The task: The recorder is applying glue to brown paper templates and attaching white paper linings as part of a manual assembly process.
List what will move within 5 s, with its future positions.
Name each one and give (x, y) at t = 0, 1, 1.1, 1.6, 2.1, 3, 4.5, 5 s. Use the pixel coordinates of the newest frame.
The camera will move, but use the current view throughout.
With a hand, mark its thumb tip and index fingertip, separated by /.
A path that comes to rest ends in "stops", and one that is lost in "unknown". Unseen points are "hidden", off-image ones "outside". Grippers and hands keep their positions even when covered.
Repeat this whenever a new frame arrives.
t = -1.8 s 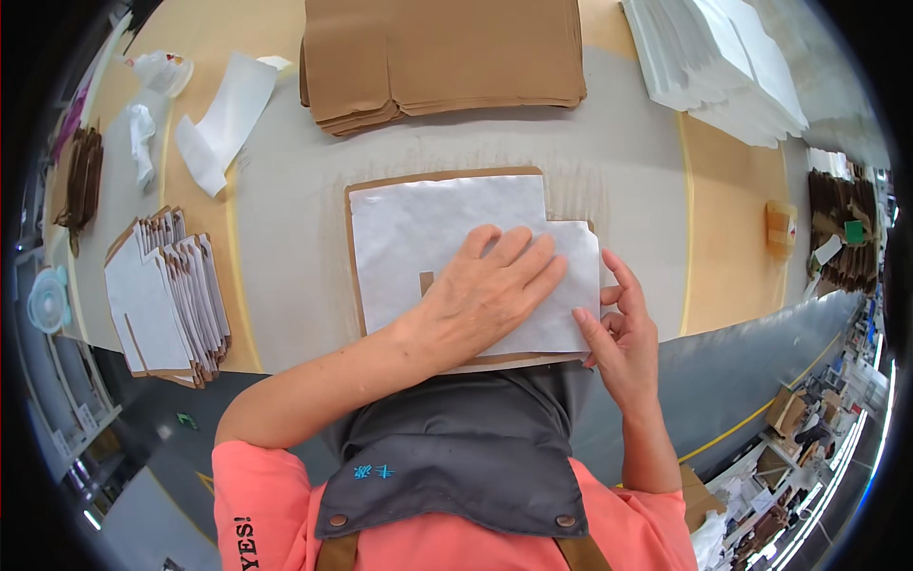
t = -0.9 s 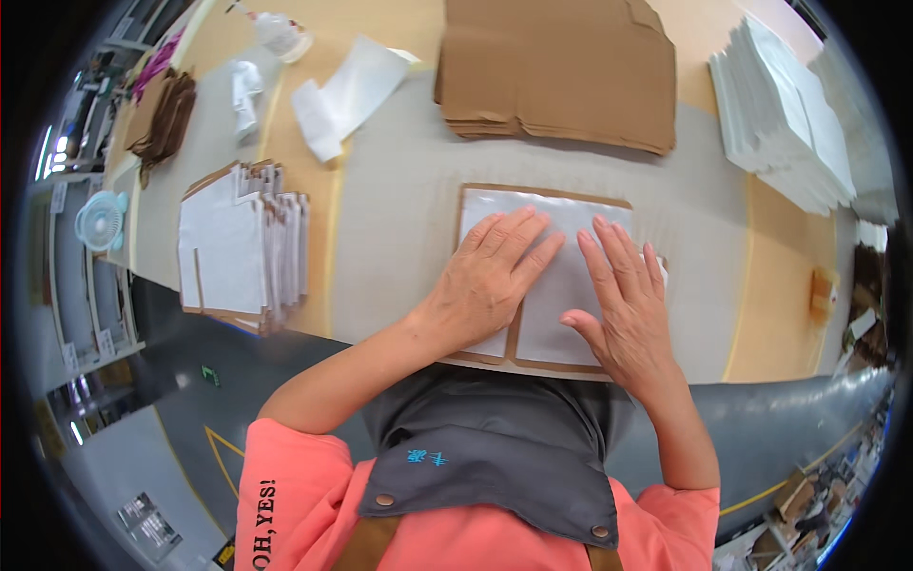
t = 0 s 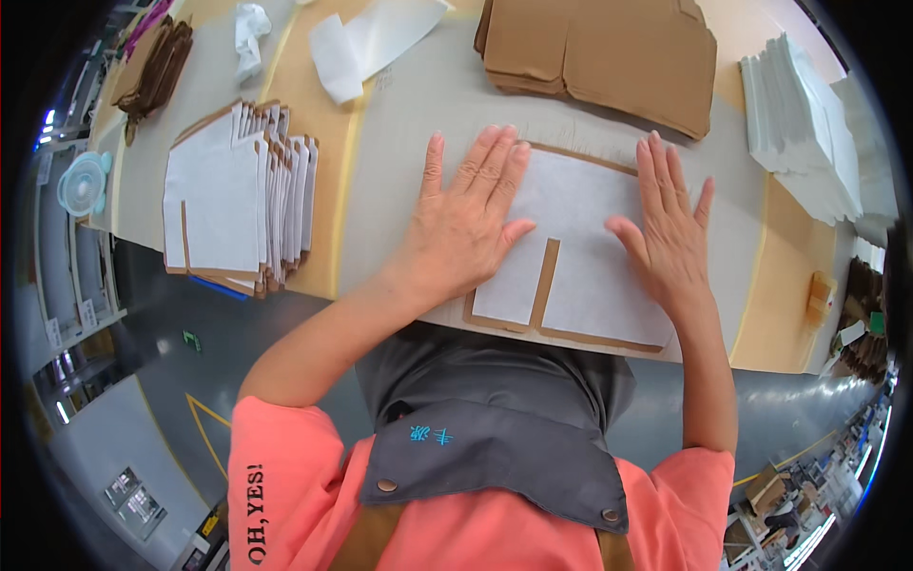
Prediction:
brown template with white lining: (578, 246) (578, 246) (578, 246) (582, 244) (594, 243) (238, 185) (215, 193) (215, 193)
brown paper template: (599, 46) (599, 46) (599, 46) (599, 46) (599, 46) (599, 46) (681, 18) (588, 232)
left hand: (523, 229)/(524, 158) (536, 247)/(526, 162) (542, 267)/(533, 175) (599, 369)/(643, 296) (528, 279)/(538, 195) (186, 213)/(176, 188) outside (514, 201)/(500, 123)
right hand: (592, 236)/(632, 155) (620, 270)/(678, 211) (633, 278)/(688, 223) (662, 176)/(671, 175) (651, 213)/(674, 211) (262, 115)/(289, 102) (737, 75)/(756, 68) (681, 243)/(680, 232)

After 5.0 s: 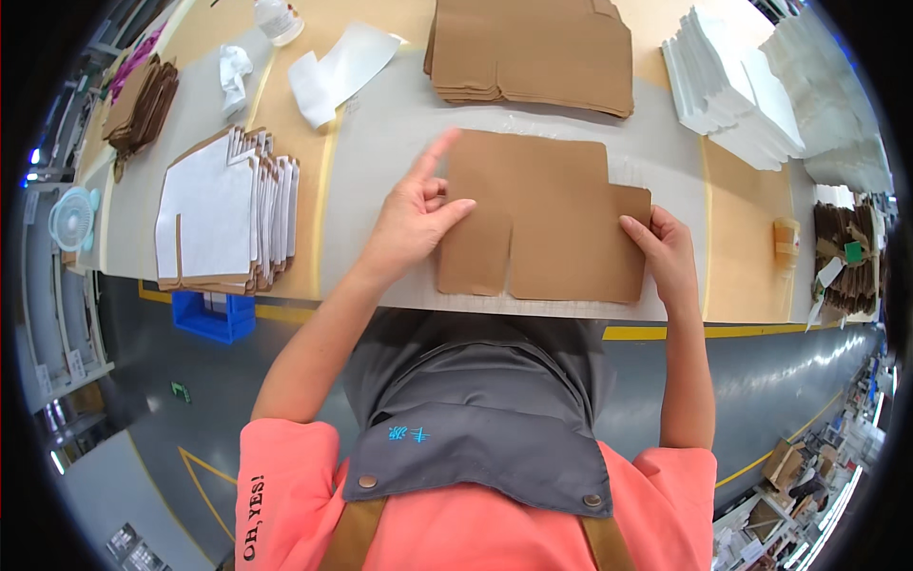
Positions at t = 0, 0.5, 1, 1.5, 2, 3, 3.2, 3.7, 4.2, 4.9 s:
amber glue squeeze bottle: (785, 240) (785, 240) (799, 248) (726, 231) (578, 183) (633, 210) (664, 222) (697, 228) (713, 267) (715, 342)
left hand: (468, 195)/(451, 135) (472, 222)/(468, 187) (596, 245)/(613, 196) (505, 296)/(517, 232) (472, 285)/(472, 242) (475, 297)/(484, 258) (488, 317)/(501, 282) (506, 334)/(517, 297) (511, 341)/(525, 312) (521, 371)/(537, 347)
right hand: (627, 215)/(626, 208) (672, 223)/(708, 194) (793, 239)/(790, 235) (743, 258)/(727, 218) (564, 234)/(619, 141) (595, 254)/(662, 193) (632, 253)/(691, 201) (690, 246)/(719, 213) (703, 282)/(736, 249) (710, 360)/(732, 323)

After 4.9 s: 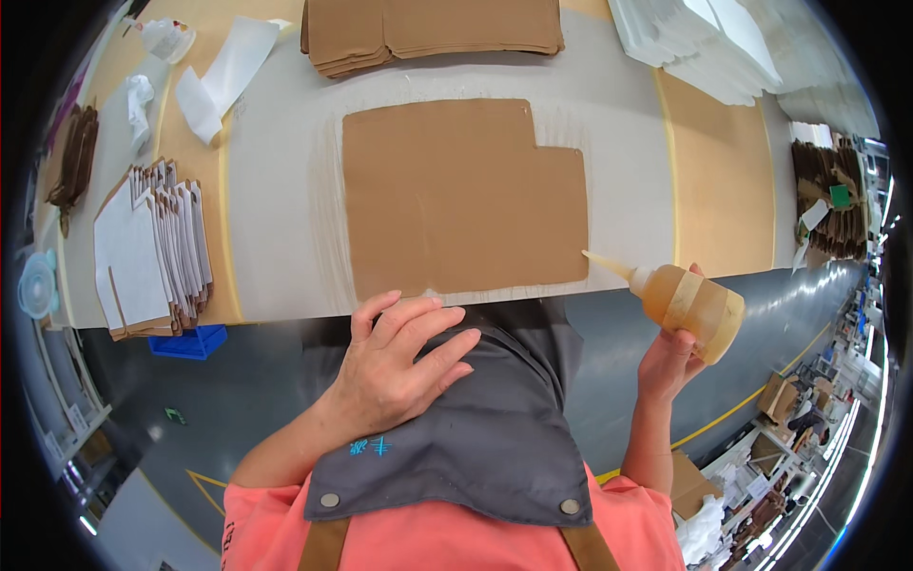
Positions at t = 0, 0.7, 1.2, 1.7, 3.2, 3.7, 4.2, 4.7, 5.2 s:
amber glue squeeze bottle: (690, 307) (627, 310) (642, 235) (589, 220) (586, 181) (586, 257) (530, 250) (516, 80) (533, 164)
left hand: (459, 366)/(471, 340) (429, 374)/(434, 346) (400, 353)/(399, 325) (398, 343)/(398, 314) (399, 352)/(400, 329) (408, 371)/(410, 351) (402, 372)/(401, 354) (400, 360)/(397, 339) (398, 365)/(402, 348)
right hand: (685, 334)/(710, 282) (623, 345)/(650, 275) (646, 279)/(644, 195) (550, 265)/(603, 164) (586, 203)/(589, 142) (583, 295)/(598, 207) (536, 283)/(541, 196) (513, 77)/(506, 61) (533, 172)/(529, 122)

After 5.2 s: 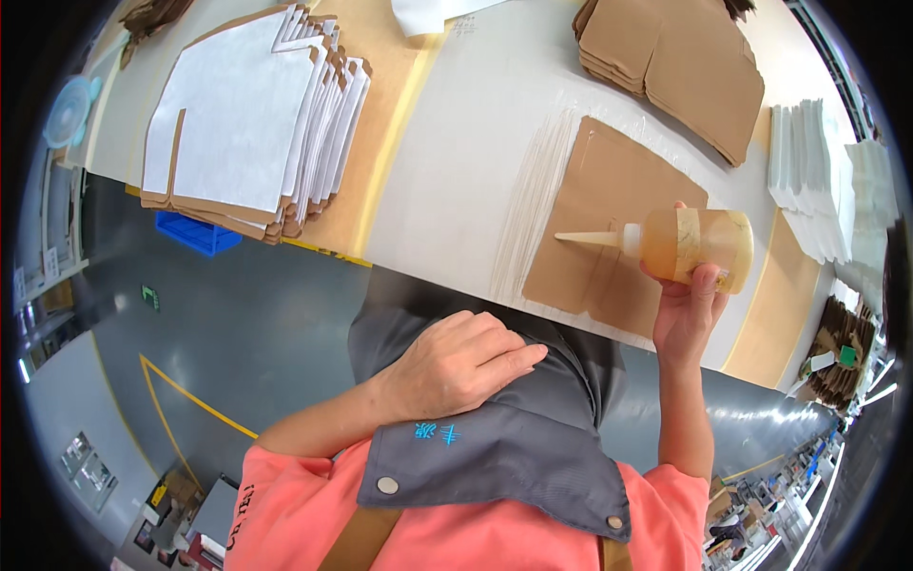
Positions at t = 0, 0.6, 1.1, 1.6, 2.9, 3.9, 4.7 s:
amber glue squeeze bottle: (693, 247) (742, 316) (789, 325) stops
left hand: (515, 364)/(537, 352) (527, 374)/(546, 363) (568, 349)/(600, 337) (762, 149)/(753, 143) (793, 143)/(808, 144) (786, 125)/(808, 128) (794, 137)/(811, 139)
right hand: (715, 266)/(707, 216) (772, 347)/(755, 292) (816, 275)/(832, 272) (810, 131)/(817, 143) (811, 121)/(818, 135) (817, 127)/(815, 136) (818, 118)/(830, 132)

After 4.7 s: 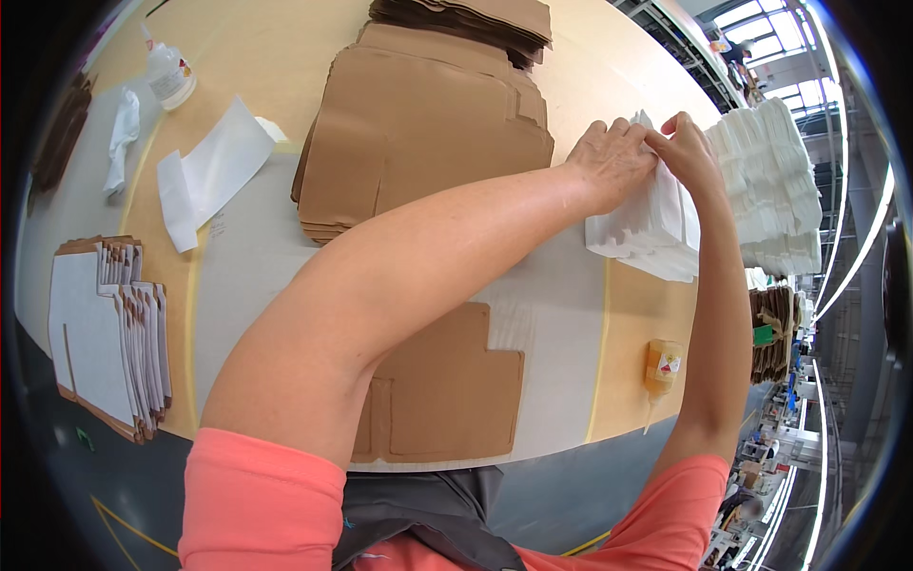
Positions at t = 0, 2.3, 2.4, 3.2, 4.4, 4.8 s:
white paper lining sheet: (665, 183) (416, 406) (421, 398) (428, 383) (422, 382) (420, 383)
left hand: (617, 170)/(641, 160) (346, 402)/(345, 363) (351, 394)/(350, 351) unknown
right hand: (649, 130)/(669, 136) (498, 426)/(498, 397) (502, 417)/(501, 390) (506, 401)/(507, 378) (514, 399)/(516, 374) (513, 400)/(515, 375)

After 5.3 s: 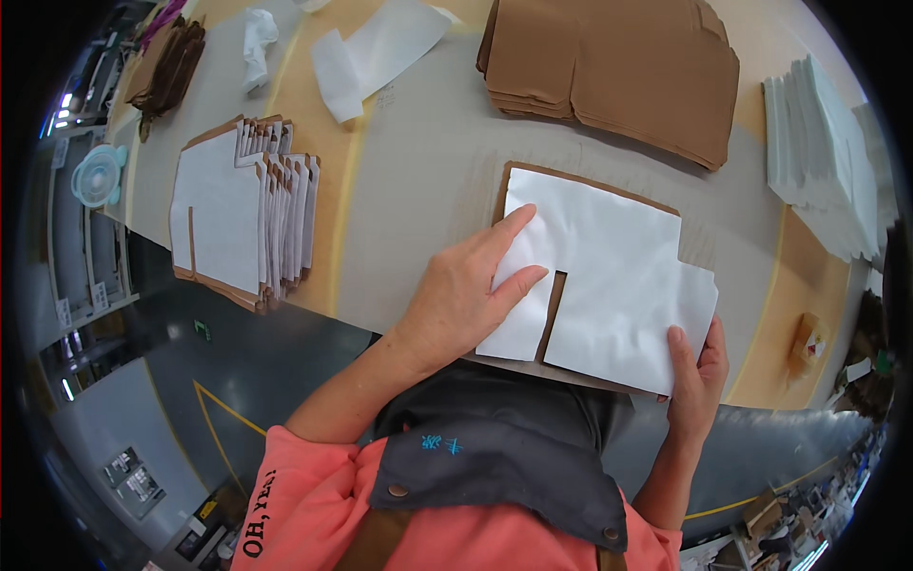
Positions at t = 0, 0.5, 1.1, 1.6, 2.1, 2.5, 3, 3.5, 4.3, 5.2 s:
left hand: (536, 272)/(528, 206) (509, 297)/(513, 218) (503, 289)/(512, 214) (615, 300)/(654, 273) (626, 317)/(662, 298) (628, 321)/(672, 309) (624, 396)/(674, 362) (565, 247)/(568, 172) (551, 336)/(575, 263) (477, 201)/(473, 152)
right hand: (676, 328)/(683, 302) (675, 326)/(686, 301) (667, 327)/(689, 300) (668, 339)/(705, 306) (664, 343)/(698, 314) (689, 351)/(727, 326) (690, 354)/(722, 296) (599, 264)/(658, 202) (606, 320)/(675, 252) (556, 191)/(560, 182)

